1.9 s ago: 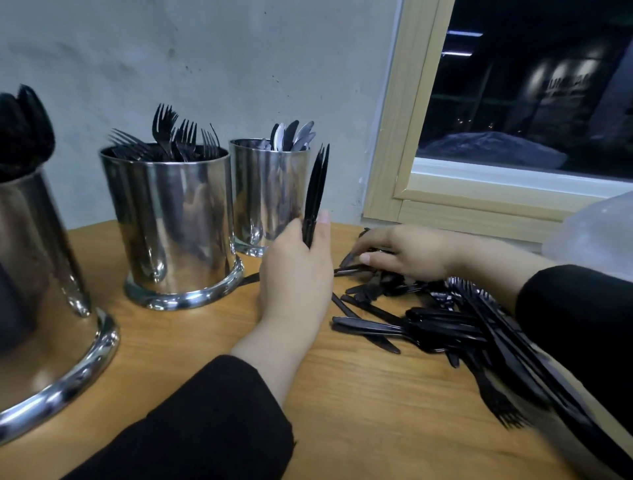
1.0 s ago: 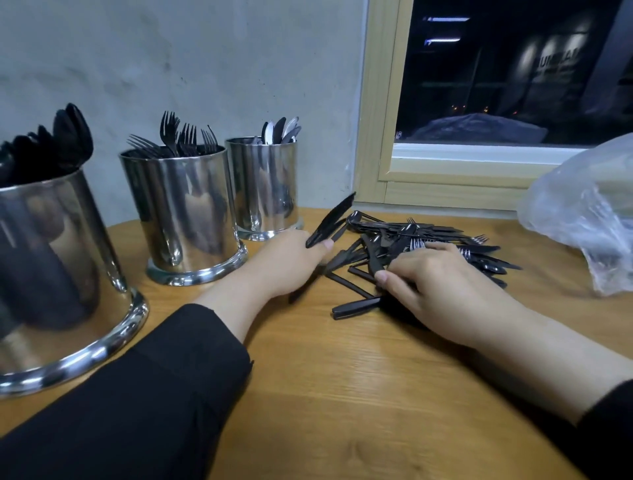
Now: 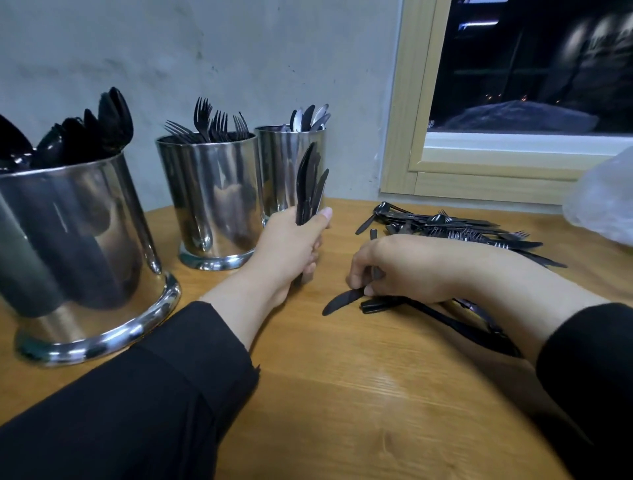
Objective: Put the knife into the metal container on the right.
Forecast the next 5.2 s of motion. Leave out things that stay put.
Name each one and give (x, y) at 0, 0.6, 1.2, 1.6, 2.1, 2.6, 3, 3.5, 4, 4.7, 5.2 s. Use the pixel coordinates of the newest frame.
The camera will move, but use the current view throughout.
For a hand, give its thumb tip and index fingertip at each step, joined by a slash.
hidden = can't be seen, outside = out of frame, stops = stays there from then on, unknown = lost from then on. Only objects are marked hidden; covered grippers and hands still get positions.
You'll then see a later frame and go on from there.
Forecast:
bunch of black plastic knives: (306, 210) (291, 203) (330, 204) (334, 217) (325, 204) (327, 213) (342, 229) (342, 232) (346, 232) (359, 216) (345, 75)
black plastic knife: (362, 291) (299, 208) (343, 189) hidden hidden hidden hidden hidden hidden hidden hidden
pair of black plastic knives: hidden hidden (379, 258) (370, 257) (365, 268) (352, 290) (369, 257) (359, 218) hidden hidden hidden
left hand: (328, 208)/(329, 226) (313, 195)/(317, 216) (350, 198)/(350, 224) (349, 216)/(344, 240) (338, 201)/(331, 227) (339, 211)/(333, 236) (356, 230)/(345, 247) (366, 250)/(357, 245) (370, 253)/(360, 261) (355, 233)/(357, 214) (321, 185)/(293, 163)
right hand: (363, 291)/(352, 289) (353, 256)/(356, 255) (370, 220)/(376, 231) (363, 268)/(374, 272) (364, 268)/(371, 266) (363, 288)/(362, 278) (368, 265)/(368, 260) (369, 214)/(383, 171) (361, 203)/(372, 160) (338, 175)/(367, 210) (336, 43)/(339, 55)

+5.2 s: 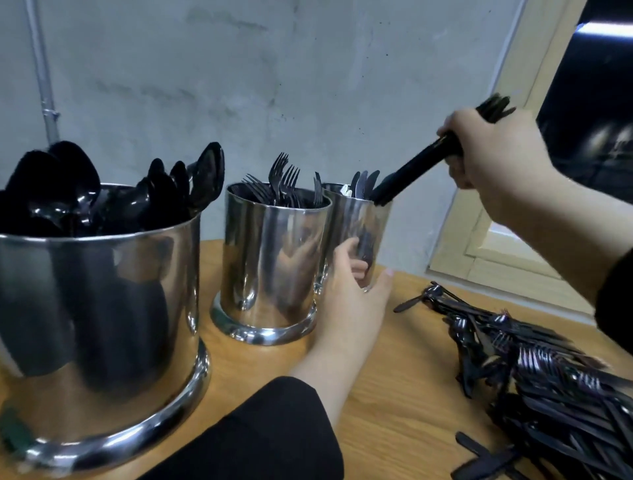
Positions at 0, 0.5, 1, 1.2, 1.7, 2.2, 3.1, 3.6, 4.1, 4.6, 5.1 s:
bunch of black plastic knives: (433, 155) (373, 185) (366, 186) stops
bunch of black plastic knives: hidden hidden hidden hidden hidden hidden outside outside outside (590, 354) outside
left hand: (390, 267)/(360, 235) (383, 272)/(379, 249) (492, 334)/(497, 318) (594, 412)/(578, 384) outside outside (614, 384)/(608, 397) (608, 382)/(624, 409) outside (589, 363)/(571, 383) outside
right hand: (447, 129)/(449, 141) (361, 154)/(401, 187) (601, 340)/(589, 350) outside outside outside outside outside outside outside outside

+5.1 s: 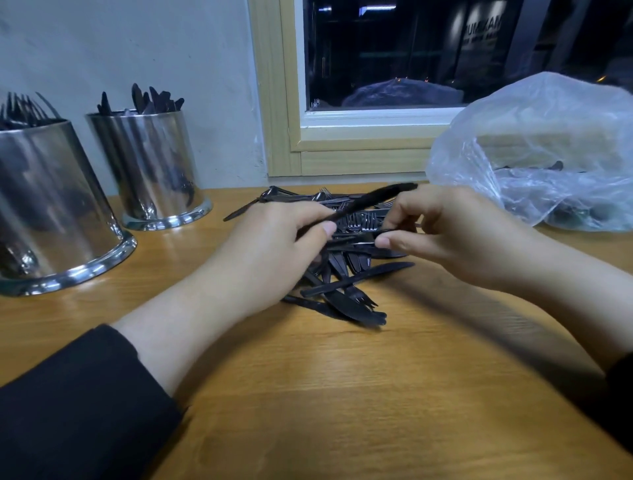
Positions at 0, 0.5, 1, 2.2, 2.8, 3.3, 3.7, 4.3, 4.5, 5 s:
bunch of black plastic knives: (338, 213) (307, 198) (313, 201) (268, 190) (268, 215) (264, 200) (267, 193) (311, 208) (314, 214) (292, 205)
black plastic knife: (358, 239) (322, 192) hidden hidden hidden hidden hidden hidden hidden hidden
black plastic knife: (356, 278) (359, 277) (351, 263) hidden hidden hidden hidden hidden hidden hidden
black plastic knife: (336, 299) (336, 299) (336, 299) (326, 255) (293, 213) hidden hidden hidden hidden hidden
black plastic knife: (316, 306) (316, 306) (316, 306) (316, 306) (316, 306) (319, 307) (332, 297) (354, 240) (342, 238) hidden
few black plastic knives: hidden hidden hidden hidden (333, 244) (333, 244) (333, 244) (344, 242) (347, 242) (353, 241)
left hand: (328, 222)/(340, 236) (317, 206)/(299, 235) (320, 209)/(307, 239) (277, 195)/(279, 229) (287, 224)/(261, 247) (277, 205)/(251, 237) (278, 201)/(257, 234) (310, 222)/(306, 247) (318, 226)/(295, 255) (302, 219)/(286, 246)
right hand: (379, 241)/(392, 240) (384, 270)/(375, 263) (380, 268)/(387, 264) (358, 253)/(350, 256) (351, 240)/(353, 193) (332, 316)/(338, 306) (347, 299)/(355, 299) (378, 233)/(377, 226) (389, 201)/(379, 207) (389, 257)/(390, 249)

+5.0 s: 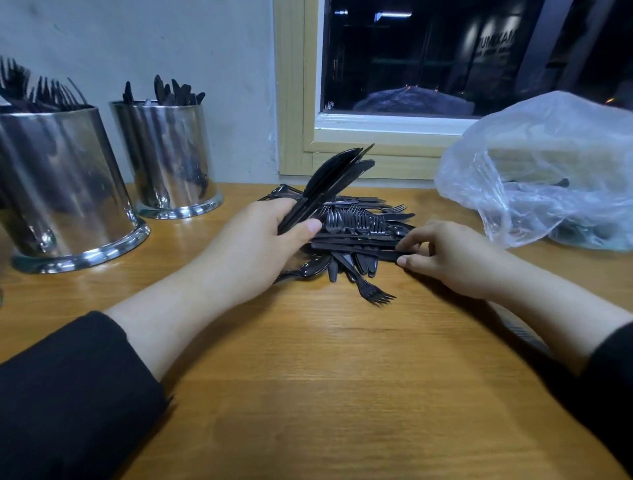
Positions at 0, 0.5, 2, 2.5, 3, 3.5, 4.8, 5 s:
bunch of black plastic knives: (309, 203) (293, 183) (322, 214) (296, 196) (290, 191) (309, 196) (246, 157) (220, 151)
few black plastic knives: (361, 242) (360, 223) hidden hidden hidden hidden hidden hidden
black plastic knife: (356, 250) (356, 250) (356, 232) (317, 187) hidden hidden hidden hidden
black plastic knife: hidden hidden hidden (365, 230) (354, 233) (335, 217) hidden hidden
left hand: (317, 217)/(300, 242) (300, 194)/(301, 218) (323, 223)/(308, 253) (309, 209)/(280, 236) (301, 201)/(283, 232) (314, 214)/(310, 236) (242, 184)/(246, 180) (214, 172)/(205, 167)
right hand: (396, 260)/(397, 252) (407, 218)/(428, 246) (380, 233)/(382, 238) (394, 234)/(386, 219) (393, 225)/(390, 225) (363, 199)/(356, 195) (195, 86)/(225, 150) (170, 87)/(203, 140)

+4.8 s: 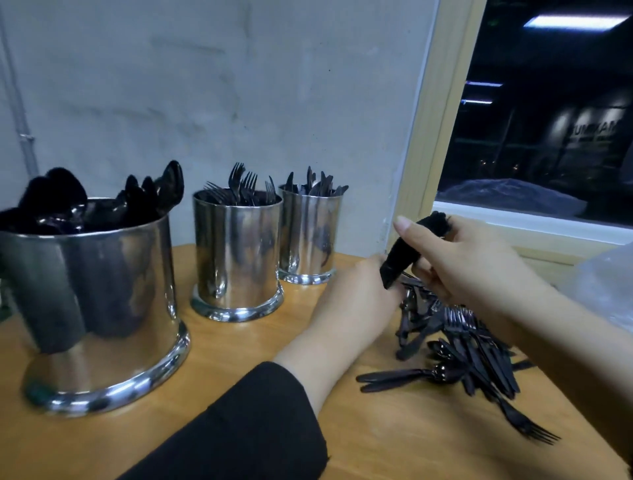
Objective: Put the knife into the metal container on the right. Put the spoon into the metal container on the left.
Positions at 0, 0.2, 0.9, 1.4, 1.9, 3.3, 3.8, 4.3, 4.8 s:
bunch of black plastic knives: (400, 257) (371, 245) (341, 142) (316, 185) stops
black plastic spoon: (410, 376) (410, 376) (410, 376) (410, 376) (413, 370) (429, 299) (406, 286) (406, 287) (395, 285)
black plastic fork: (500, 401) (500, 401) (500, 401) (500, 401) (500, 401) (469, 375) (437, 306) (436, 303) (429, 291)
black plastic fork: hidden hidden hidden hidden hidden hidden (477, 355) (464, 356) (509, 312)
left hand: (396, 282)/(398, 278) (369, 265)/(362, 260) (312, 231)/(315, 226) (327, 243)/(331, 239) (446, 345)/(424, 343) (449, 319)/(437, 350) (423, 300)/(426, 324) (422, 298)/(426, 322) (417, 295)/(424, 316)
right hand: (400, 215)/(404, 261) (363, 204)/(372, 242) (344, 99)/(350, 119) (336, 151)/(361, 165) (503, 346)/(506, 358) (509, 386)/(513, 377) (481, 341)/(501, 354) (455, 344)/(477, 354) (505, 297)/(506, 313)

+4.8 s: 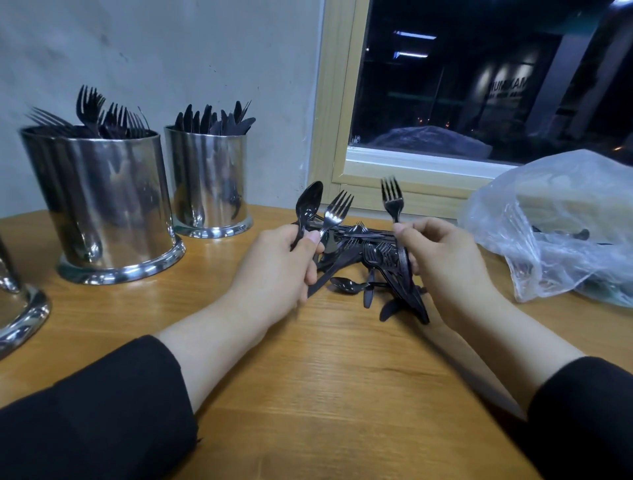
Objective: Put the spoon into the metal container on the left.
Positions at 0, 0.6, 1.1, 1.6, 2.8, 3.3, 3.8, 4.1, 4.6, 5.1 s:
black plastic spoon: (301, 226) (348, 236) (331, 233) (333, 232) (337, 233) (337, 233) (303, 216) (291, 211) (306, 219) (314, 216)
black plastic fork: (326, 226) (369, 232) (352, 230) (354, 229) hidden hidden hidden hidden hidden hidden
black plastic fork: (399, 238) (367, 255) (354, 233) (358, 231) hidden hidden hidden hidden hidden hidden
bunch of black plastic forks: (398, 282) (398, 282) (398, 282) (390, 276) (364, 246) (384, 263) (321, 213) (309, 205) (321, 209) (335, 207)
black plastic spoon: (361, 286) (361, 286) (361, 286) (361, 286) (361, 286) (361, 286) (361, 286) (374, 290) (358, 244) (332, 243)
left hand: (313, 230)/(322, 251) (361, 249)/(372, 265) (342, 237)/(358, 253) (343, 237)/(357, 254) (353, 240)/(359, 259) (354, 235)/(370, 261) (311, 216)/(328, 244) (301, 211)/(318, 239) (318, 218)/(334, 243) (327, 216)/(345, 256)
right hand: (396, 224)/(397, 239) (367, 247)/(369, 260) (396, 237)/(400, 258) (385, 275)/(393, 287) (362, 240)/(375, 260) (400, 221)/(410, 256) (385, 266)/(378, 270) (379, 286)/(372, 283) (358, 242)/(362, 267) (357, 254)/(359, 280)

